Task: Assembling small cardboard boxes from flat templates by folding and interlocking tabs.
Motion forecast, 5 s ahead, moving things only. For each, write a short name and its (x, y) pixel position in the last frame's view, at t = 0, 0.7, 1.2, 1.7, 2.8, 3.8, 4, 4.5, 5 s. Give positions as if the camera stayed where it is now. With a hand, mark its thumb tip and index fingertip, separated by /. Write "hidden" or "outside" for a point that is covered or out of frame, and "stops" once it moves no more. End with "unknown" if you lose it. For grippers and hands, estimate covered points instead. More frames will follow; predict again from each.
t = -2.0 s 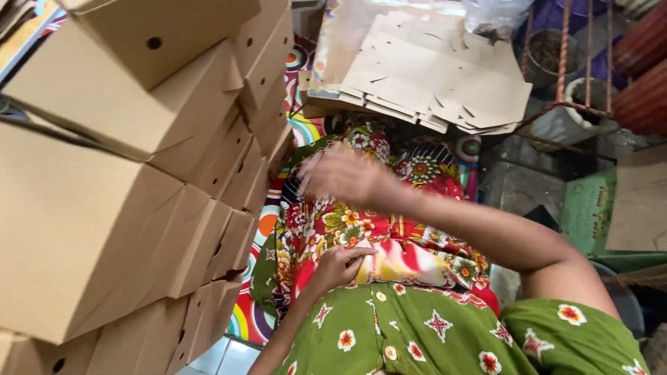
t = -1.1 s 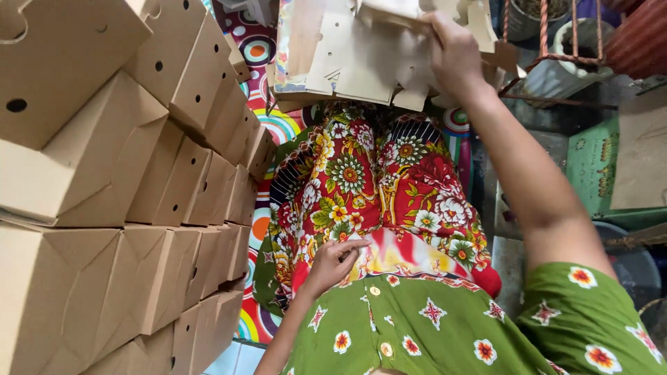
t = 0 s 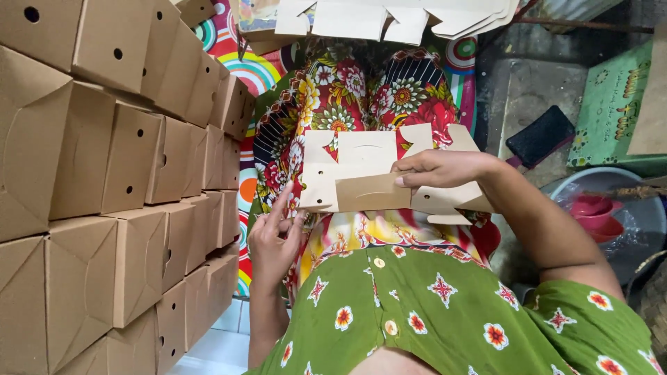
brown cardboard box folded from a template: (388, 172) (400, 179) (409, 183) (414, 169) (398, 150) (364, 175) (360, 171) (370, 181) (389, 186)
left hand: (298, 216)/(297, 189) (354, 215)/(359, 208) (363, 212)/(366, 201) (365, 208)/(369, 203) (326, 199)/(312, 165) (324, 208)/(301, 175) (336, 210)/(326, 174) (344, 216)/(355, 211) (355, 216)/(352, 211)
right hand: (401, 174)/(395, 183) (400, 202)/(380, 189) (472, 244)/(458, 231) (433, 213)/(433, 208) (402, 195)/(395, 193) (366, 185)/(358, 174) (366, 184)/(365, 180) (432, 193)/(400, 176) (446, 239)/(447, 229)

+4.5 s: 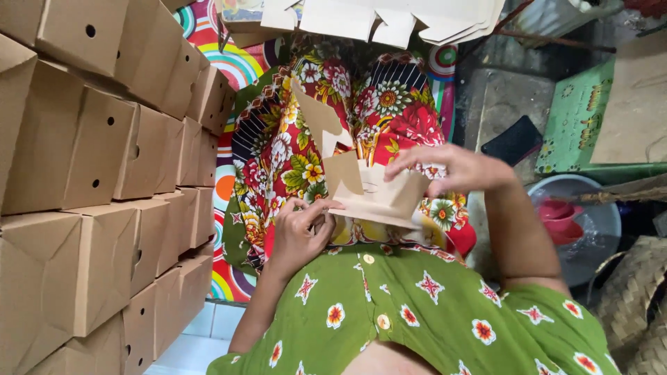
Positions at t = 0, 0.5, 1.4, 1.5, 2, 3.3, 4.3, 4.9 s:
brown cardboard box folded from a template: (360, 177) (376, 183) (367, 183) (368, 185) (371, 188) (360, 187) (353, 183) (352, 181)
left hand: (329, 213)/(341, 208) (340, 213)/(337, 208) (353, 221)/(358, 215) (357, 226)/(362, 219) (361, 228)/(366, 222) (342, 225)/(360, 216) (342, 209)/(349, 188) (353, 212)/(360, 189)
right hand: (420, 190)/(387, 173) (430, 236)/(431, 227) (412, 197)/(405, 179) (411, 202)/(405, 187) (420, 216)/(412, 203) (408, 194)/(392, 169) (385, 209)/(374, 196) (376, 211)/(379, 202)

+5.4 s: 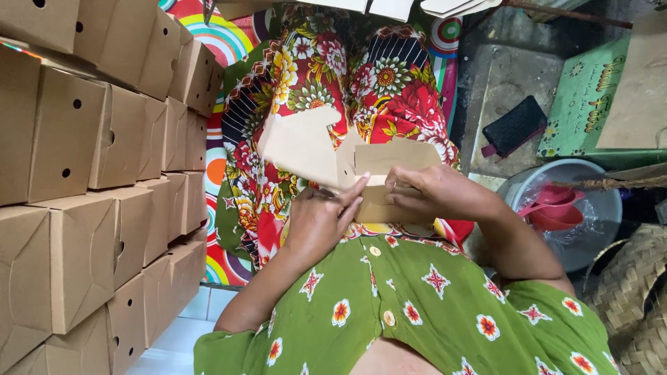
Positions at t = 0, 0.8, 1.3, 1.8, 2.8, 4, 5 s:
brown cardboard box folded from a template: (354, 167) (361, 166) (360, 156) (359, 157) (356, 163) (409, 172) (374, 173)
left hand: (356, 201)/(362, 176) (361, 201)/(372, 176) (360, 203)/(377, 179) (360, 208)/(375, 194) (337, 206)/(348, 203) (329, 187)/(344, 171) (334, 198)/(349, 172)
right hand: (395, 199)/(394, 185) (424, 196)/(413, 184) (411, 196)/(401, 183) (567, 304)/(497, 288) (385, 129)/(360, 134) (424, 177)/(429, 156) (388, 193)/(383, 193)

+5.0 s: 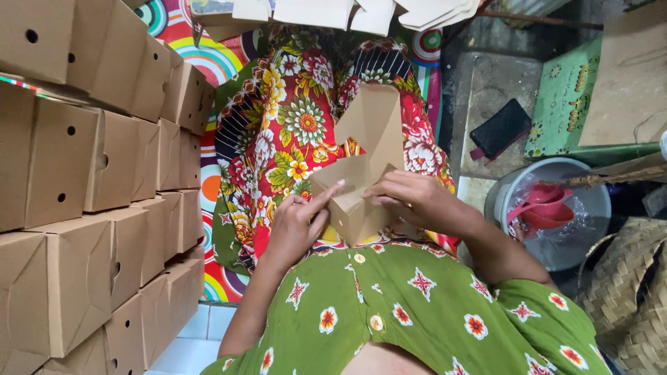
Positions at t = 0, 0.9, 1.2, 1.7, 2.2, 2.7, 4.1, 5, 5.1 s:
brown cardboard box folded from a template: (363, 182) (373, 179) (371, 182) (372, 182) (374, 183) (361, 195) (384, 195) (380, 202) (380, 203)
left hand: (326, 209)/(339, 183) (328, 207)/(344, 190) (328, 208)/(344, 191) (330, 209)/(346, 193) (333, 207)/(348, 191) (337, 210)/(339, 207) (353, 215)/(350, 211) (339, 216)/(352, 198) (339, 215)/(353, 198)
right hand: (377, 202)/(372, 202) (447, 136)/(447, 104) (426, 145)/(427, 92) (428, 184)/(417, 144) (412, 188)/(405, 131) (402, 197)/(380, 179) (358, 173)/(333, 162) (361, 207)/(347, 191) (363, 207)/(348, 191)

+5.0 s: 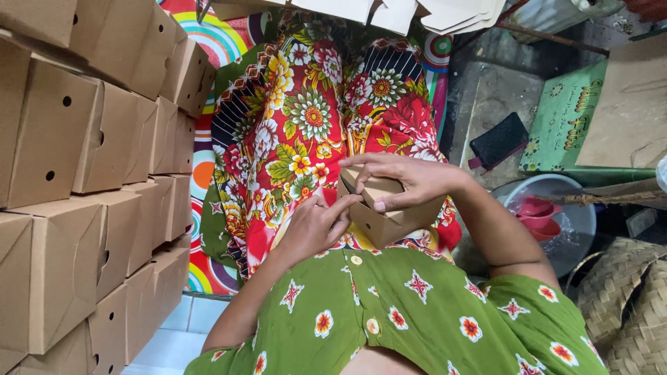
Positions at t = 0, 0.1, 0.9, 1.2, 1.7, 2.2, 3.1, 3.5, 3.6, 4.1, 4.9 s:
brown cardboard box folded from a template: (388, 206) (388, 207) (392, 207) (392, 206) (388, 206) (391, 196) (417, 97) (324, 117) (310, 122) (324, 119) hidden
left hand: (342, 217)/(357, 199) (342, 216)/(358, 199) (343, 205)/(364, 189) (344, 207)/(365, 194) (342, 207)/(365, 190) (338, 209)/(360, 192) (341, 204)/(351, 194) (335, 212)/(350, 206) (329, 213)/(348, 207) (335, 203)/(337, 207) (342, 199)/(352, 193)
right hand: (372, 210)/(357, 193) (374, 211)/(357, 192) (383, 213)/(365, 192) (384, 213)/(347, 165) (379, 218)/(341, 162) (413, 164)/(405, 164) (475, 121)/(460, 92) (373, 126)/(360, 91) (360, 131)/(345, 84) (416, 158)/(381, 72) unknown

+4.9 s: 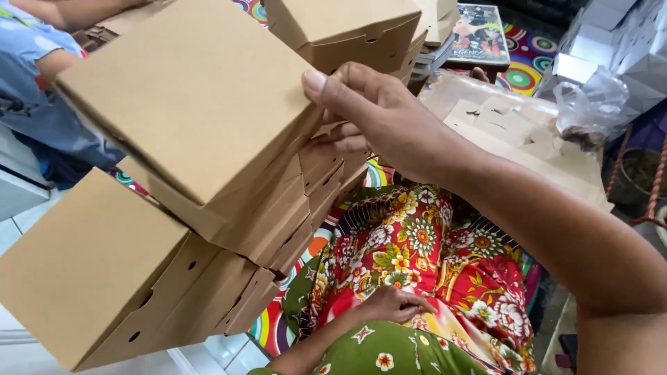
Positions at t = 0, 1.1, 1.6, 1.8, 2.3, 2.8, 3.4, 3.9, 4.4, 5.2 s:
brown cardboard box folded from a template: (193, 104) (230, 95) (229, 88) (246, 107) (246, 107) (246, 107) (246, 107) (246, 107) (246, 107) hidden
flat die-cut cardboard box template: (526, 151) (526, 151) (526, 151) (526, 151) (526, 151) (526, 151) (526, 151) (521, 162) (508, 199) (480, 279)
right hand: (313, 82)/(316, 105) (269, 155)/(220, 162) (281, 145)/(226, 138) (287, 156)/(243, 151) (368, 238)/(360, 228) (464, 191)/(470, 173) (467, 187)/(470, 171) (474, 174)/(475, 174) unknown

